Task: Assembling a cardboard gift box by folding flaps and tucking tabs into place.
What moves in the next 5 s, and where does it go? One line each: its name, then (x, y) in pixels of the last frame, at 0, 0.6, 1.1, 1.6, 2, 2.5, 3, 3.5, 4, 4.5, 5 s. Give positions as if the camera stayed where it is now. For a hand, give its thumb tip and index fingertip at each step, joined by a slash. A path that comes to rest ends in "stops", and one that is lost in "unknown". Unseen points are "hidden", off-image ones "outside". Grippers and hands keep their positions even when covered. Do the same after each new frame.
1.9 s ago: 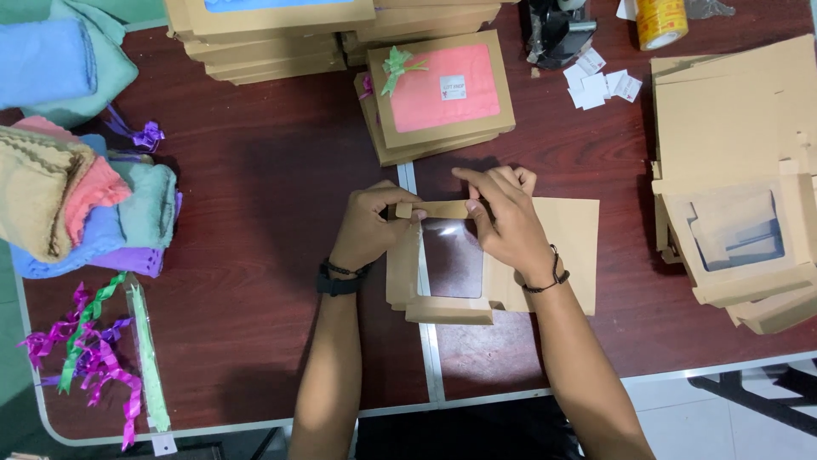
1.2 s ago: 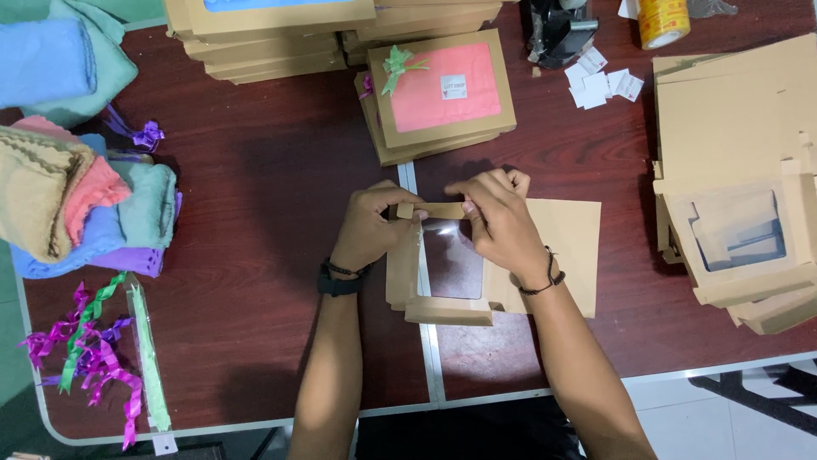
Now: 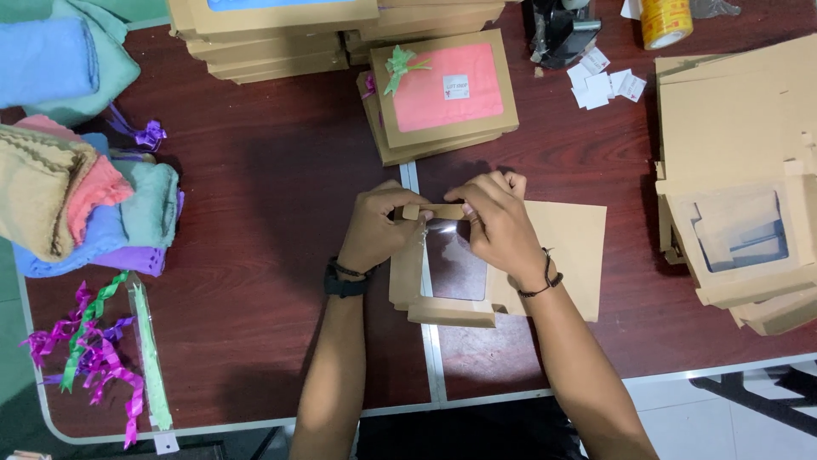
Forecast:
right hand: (465, 201)/(448, 200) (462, 203)/(444, 197) (458, 205)/(444, 203) (457, 206)/(439, 200) (456, 206)/(432, 194) (445, 206)/(429, 195) (449, 206)/(430, 199) (453, 205)/(433, 191) (445, 207)/(428, 195) stops

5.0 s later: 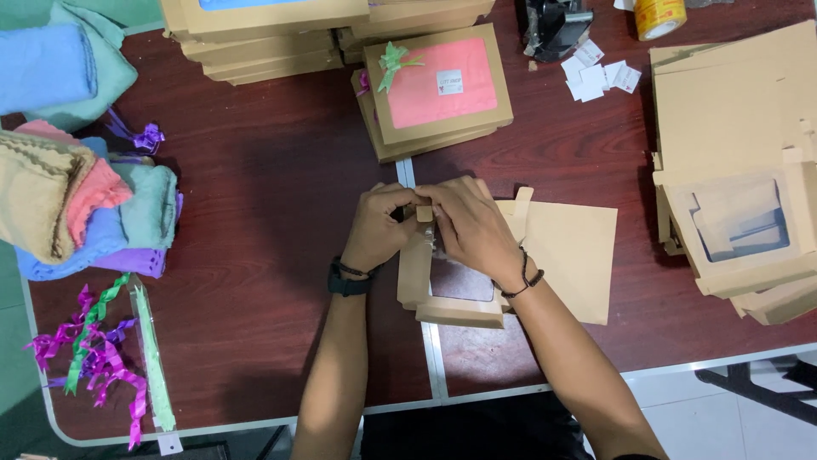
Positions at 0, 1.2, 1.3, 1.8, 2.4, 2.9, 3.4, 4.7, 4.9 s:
left hand: (420, 208)/(430, 211) (419, 206)/(433, 209) (420, 207)/(433, 210) (418, 201)/(423, 181) (425, 199)/(431, 187) (428, 202)/(432, 200) (428, 203)/(435, 202) (417, 192)/(424, 189) (418, 193)/(423, 188)
right hand: (435, 203)/(417, 190) (443, 197)/(439, 192) (446, 197)/(440, 192) (437, 205)/(441, 188) (441, 199)/(434, 192) (436, 201)/(436, 202) (440, 200)/(438, 203) (448, 195)/(445, 195) (447, 194)/(446, 194)

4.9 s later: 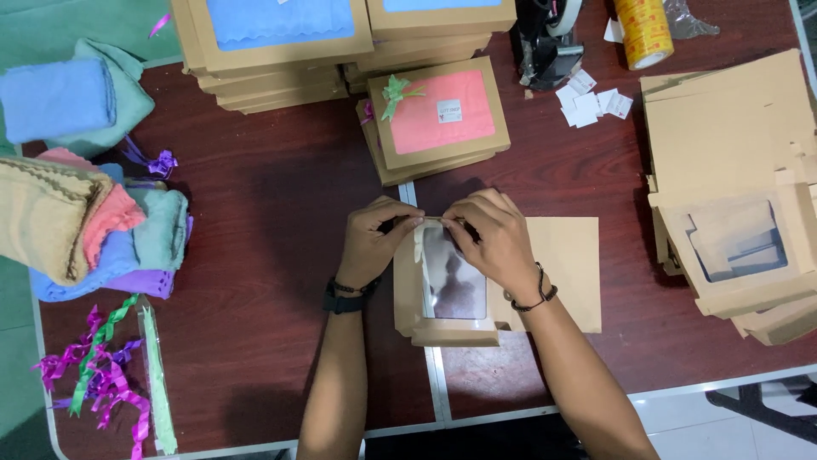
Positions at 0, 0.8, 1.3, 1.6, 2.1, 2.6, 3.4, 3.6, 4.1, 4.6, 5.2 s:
brown cardboard gift box blank with clear window: (494, 277) (497, 278) (499, 279) (498, 278) (495, 276) (490, 271) (486, 269) (485, 267) (484, 265) (482, 264) (477, 265)
left hand: (419, 215)/(425, 210) (422, 217)/(428, 212) (424, 218)/(431, 216) (425, 217)/(433, 217) (423, 215)/(429, 212) (416, 213)/(423, 210) (410, 208)/(417, 205) (409, 207)/(414, 206) (406, 208)/(412, 205) (405, 208)/(410, 207) (401, 206)/(404, 206)
right hand: (447, 216)/(447, 216) (449, 213)/(446, 215) (442, 219)/(442, 218) (444, 218)/(443, 217) (445, 216)/(445, 216) (451, 213)/(450, 213) (456, 210)/(454, 209) (456, 210)/(455, 208) (461, 207)/(460, 207) stops

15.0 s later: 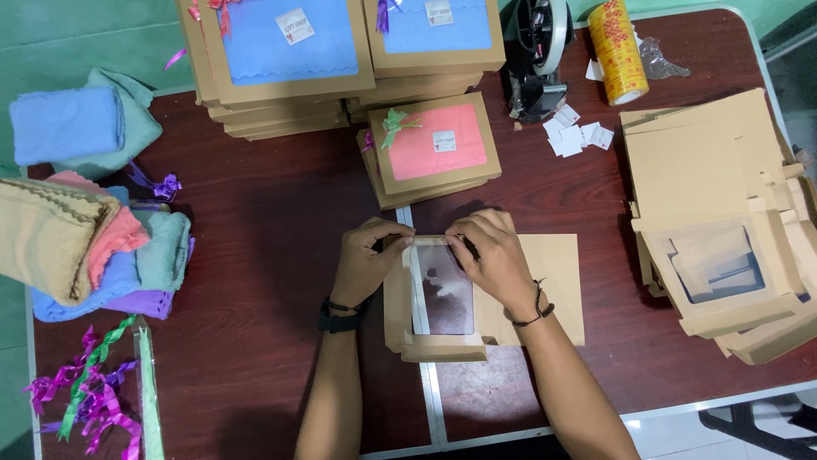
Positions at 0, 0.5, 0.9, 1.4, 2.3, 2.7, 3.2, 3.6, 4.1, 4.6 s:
brown cardboard gift box blank with clear window: (481, 290) (485, 292) (486, 293) (488, 294) (492, 298) (506, 281) (510, 273) (438, 271) (425, 279) (426, 279)
left hand: (410, 235)/(416, 230) (412, 237)/(419, 232) (413, 235)/(419, 232) (414, 237)/(423, 233) (422, 239)/(428, 233) (425, 252)/(424, 222) (430, 247)/(433, 233) (394, 220)/(393, 207) (381, 217)/(391, 215) (380, 218)/(390, 208)
right hand: (448, 236)/(447, 234) (448, 236)/(446, 234) (445, 237)/(444, 236) (443, 238)/(443, 237) (439, 241)/(437, 241) (498, 205)/(496, 208) (516, 200)/(516, 204) (500, 211)/(505, 215) (479, 219)/(491, 237) (493, 213)/(501, 238)

